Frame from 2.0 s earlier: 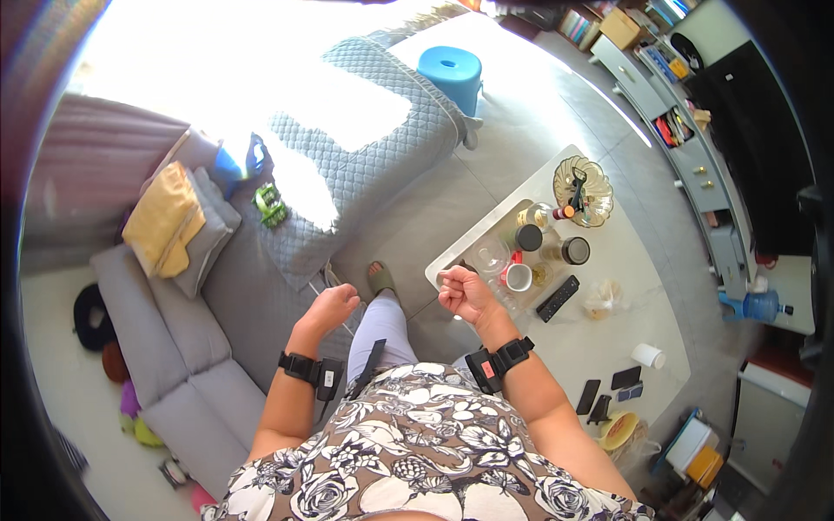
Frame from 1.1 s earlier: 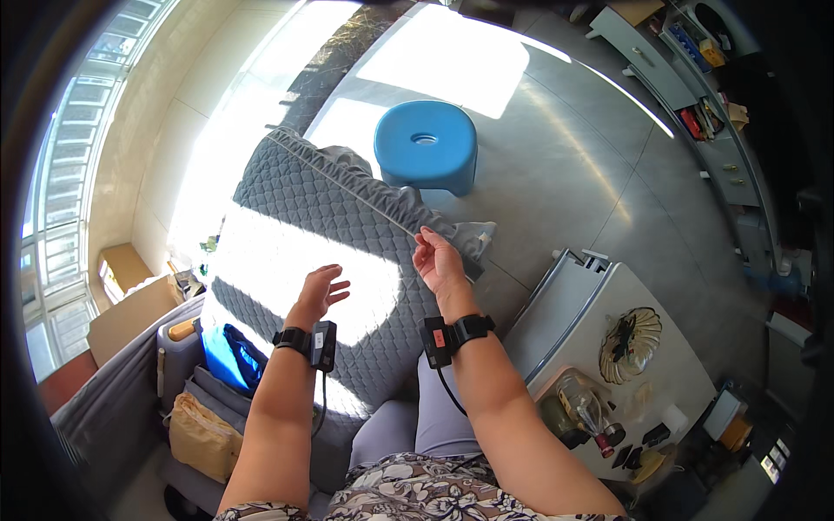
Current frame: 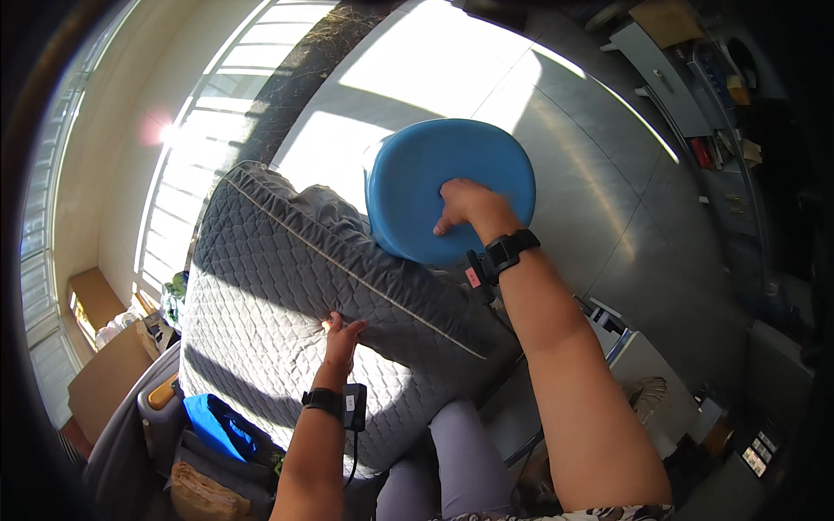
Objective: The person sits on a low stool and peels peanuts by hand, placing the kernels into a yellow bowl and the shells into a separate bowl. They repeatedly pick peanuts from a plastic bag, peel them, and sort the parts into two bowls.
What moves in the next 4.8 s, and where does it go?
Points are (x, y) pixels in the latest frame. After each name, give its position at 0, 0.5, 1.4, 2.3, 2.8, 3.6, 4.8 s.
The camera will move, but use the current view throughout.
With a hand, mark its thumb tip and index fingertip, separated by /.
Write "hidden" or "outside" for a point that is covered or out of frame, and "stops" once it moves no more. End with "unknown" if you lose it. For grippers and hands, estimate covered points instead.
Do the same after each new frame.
blue plastic stool: (450, 191) (558, 481) outside (706, 500) (700, 506) outside (685, 503)
left hand: (361, 322)/(335, 313) (313, 432)/(390, 402) outside (706, 513)/(706, 508) (707, 503)/(707, 497) (684, 518)/(685, 513) (689, 496)/(688, 492)
right hand: (440, 231)/(450, 202) (472, 520)/(516, 454) outside outside outside outside (678, 514)/(678, 507)

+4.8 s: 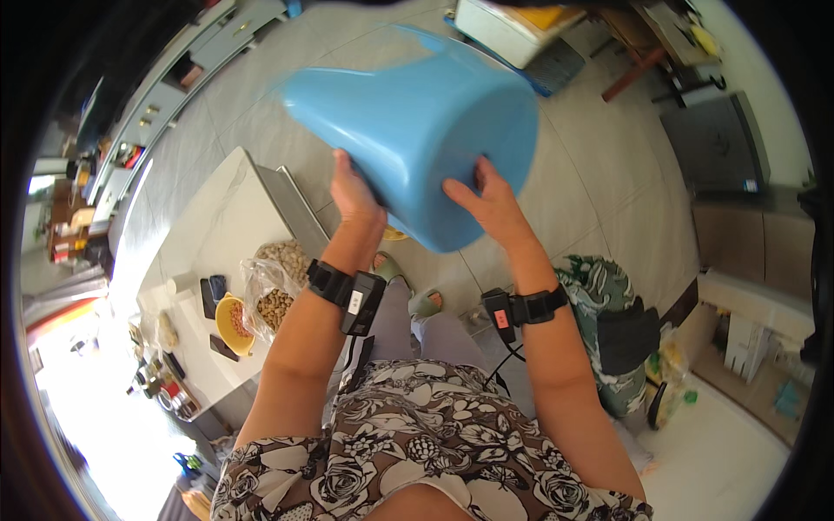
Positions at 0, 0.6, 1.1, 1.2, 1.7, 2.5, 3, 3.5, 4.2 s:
blue plastic stool: (424, 137) (498, 176) (467, 238) (460, 248) (447, 266) (436, 246) stops
yellow waste bin: (394, 233) (394, 233) (394, 233) (394, 233) (394, 233) (379, 186) (374, 171) stops
clear plastic bin liner: hidden hidden hidden hidden hidden hidden (418, 51) (387, 92) (360, 164)
left hand: (338, 152)/(363, 142) (374, 245)/(382, 252) (405, 249)/(409, 254) (401, 251)/(404, 255) (394, 249)/(395, 250) (377, 212)/(377, 210) (316, 276)/(309, 274) (349, 219)/(347, 219) (302, 199)/(286, 212)
right hand: (449, 181)/(459, 163) (502, 209)/(503, 188) (479, 268)/(479, 259) (475, 276)/(473, 269) (458, 290)/(456, 285) (417, 211)/(413, 202) (376, 213)/(383, 211) (387, 82)/(422, 57) (405, 127)/(404, 133)

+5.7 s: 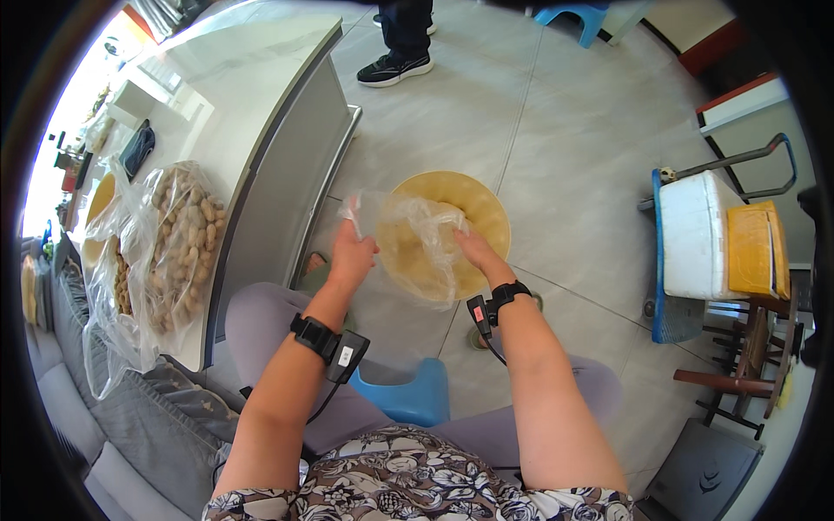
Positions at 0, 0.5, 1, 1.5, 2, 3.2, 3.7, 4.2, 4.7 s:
clear plastic bin liner: (414, 244) (443, 220) (440, 234) (442, 239) (442, 241) (330, 278) stops
plastic bag of peanuts: (156, 260) (156, 260) (156, 260) (156, 260) (156, 260) (156, 260) (173, 241) (218, 127) (214, 96)
left hand: (373, 239)/(356, 203) (370, 181)/(368, 185) (369, 225)/(372, 236) (397, 277)/(399, 262) (380, 297)/(388, 289) (128, 360)/(105, 365) (156, 295)/(141, 291) (169, 185)/(156, 185) (190, 319)/(177, 300)
right hand: (458, 231)/(456, 226) (537, 193)/(527, 187) (511, 251)/(506, 257) (483, 286)/(484, 277) (475, 310)/(472, 305) (212, 241)/(239, 191) (208, 208)/(242, 152) (272, 92)/(307, 73) (404, 358)/(405, 348)

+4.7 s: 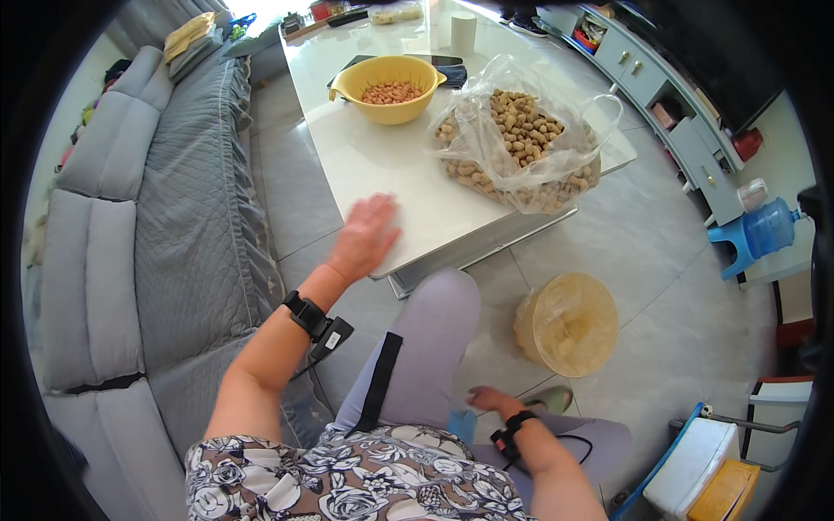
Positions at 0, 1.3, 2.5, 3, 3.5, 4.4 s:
dark blue cloth: (452, 76) (452, 76) (427, 154) (343, 166) (455, 158) (359, 238)
left hand: (395, 234)/(398, 210) (425, 140)/(424, 133) (460, 195)/(428, 189) (369, 188)/(362, 166) (468, 196)/(471, 169) (357, 151)/(345, 147)
right hand: (464, 397)/(465, 391) (494, 224)/(489, 204) (533, 222)/(539, 200) (561, 229)/(566, 199) (501, 265)/(502, 235) (387, 249)/(369, 234)

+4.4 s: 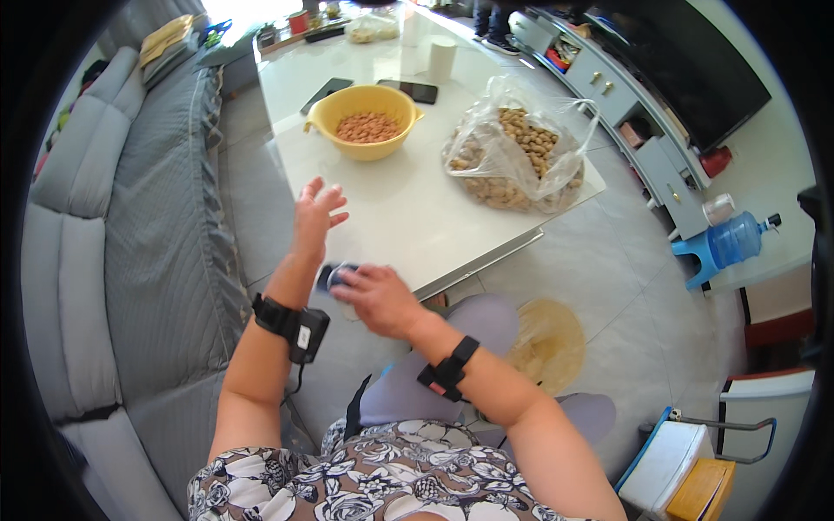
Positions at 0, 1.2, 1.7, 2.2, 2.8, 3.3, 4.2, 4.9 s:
dark blue cloth: (339, 277) (574, 190) stops
yellow bowl of peanut kernels: (365, 121) (412, 197) stops
peanut: hidden hidden hidden (568, 210) (574, 315) (579, 336) (587, 338) hidden
left hand: (337, 189)/(323, 182) (387, 242)/(377, 223) (433, 252)/(430, 221) (570, 217)/(563, 199) (574, 315)/(579, 312) (577, 332)/(577, 329) (573, 319)/(581, 331) (535, 271)/(540, 283)
right hand: (367, 290)/(349, 276) (577, 195)/(572, 179) (518, 156)/(522, 152) (569, 214)/(562, 202) (571, 315)/(571, 306) (580, 340)/(580, 333) (602, 337)/(597, 327) (575, 248)/(575, 240)

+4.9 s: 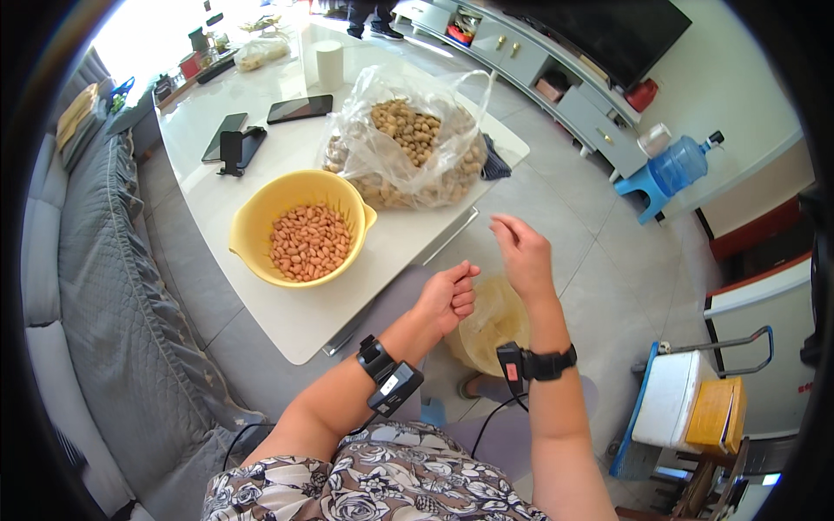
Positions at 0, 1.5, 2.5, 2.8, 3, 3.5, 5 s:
peanut: hidden (533, 309) (530, 319) (533, 319) (520, 323) (515, 331) hidden
left hand: (464, 262)/(472, 274) (532, 292)/(531, 321) (522, 315)/(526, 310) (523, 312)/(527, 306) (517, 309)/(524, 306) (513, 310)/(524, 317) (397, 210)/(394, 194)
right hand: (499, 228)/(498, 219) (533, 311)/(535, 303) (537, 321)/(535, 317) (544, 321)/(540, 315) (530, 332)/(534, 324) (534, 327)/(537, 319) (439, 162)/(438, 155)

